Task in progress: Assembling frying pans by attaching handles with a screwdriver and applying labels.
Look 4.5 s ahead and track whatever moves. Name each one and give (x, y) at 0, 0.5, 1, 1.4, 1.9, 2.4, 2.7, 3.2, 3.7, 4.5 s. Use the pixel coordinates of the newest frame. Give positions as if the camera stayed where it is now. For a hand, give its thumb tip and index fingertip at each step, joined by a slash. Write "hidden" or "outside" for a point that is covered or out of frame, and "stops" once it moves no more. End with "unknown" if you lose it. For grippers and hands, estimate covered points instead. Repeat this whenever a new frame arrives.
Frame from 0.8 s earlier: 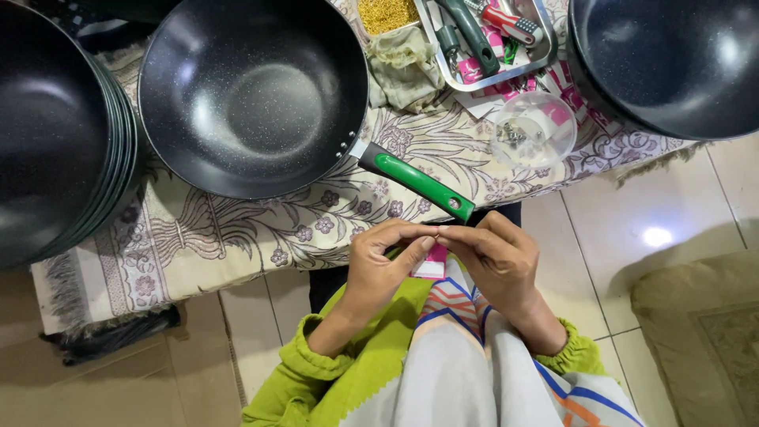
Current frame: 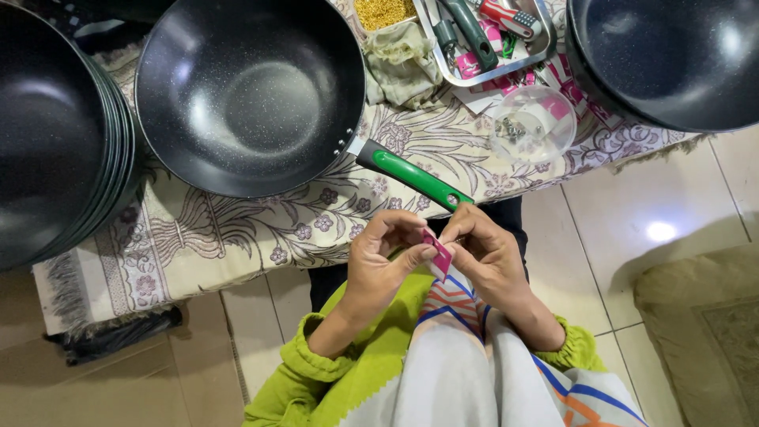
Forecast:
small pink and white label: (438, 253) (435, 236) (436, 234) (438, 234) (439, 242) (443, 250) (442, 256) (441, 251) (445, 243) (438, 255)
left hand: (438, 247)/(427, 220) (437, 251)/(433, 227) (435, 246)/(438, 229) (437, 249)/(439, 232) (421, 252)/(438, 237) (442, 260)/(440, 243) (444, 258)/(438, 249) (441, 249)/(437, 244) (440, 246)/(439, 222) (442, 246)/(442, 240)
right hand: (442, 245)/(440, 243) (441, 234)/(445, 228) (439, 235)/(443, 229) (440, 235)/(445, 228) (437, 242)/(444, 239) (440, 251)/(447, 249) (440, 263)/(447, 256) (444, 257)/(443, 251) (461, 244)/(467, 237) (445, 244)/(450, 230)

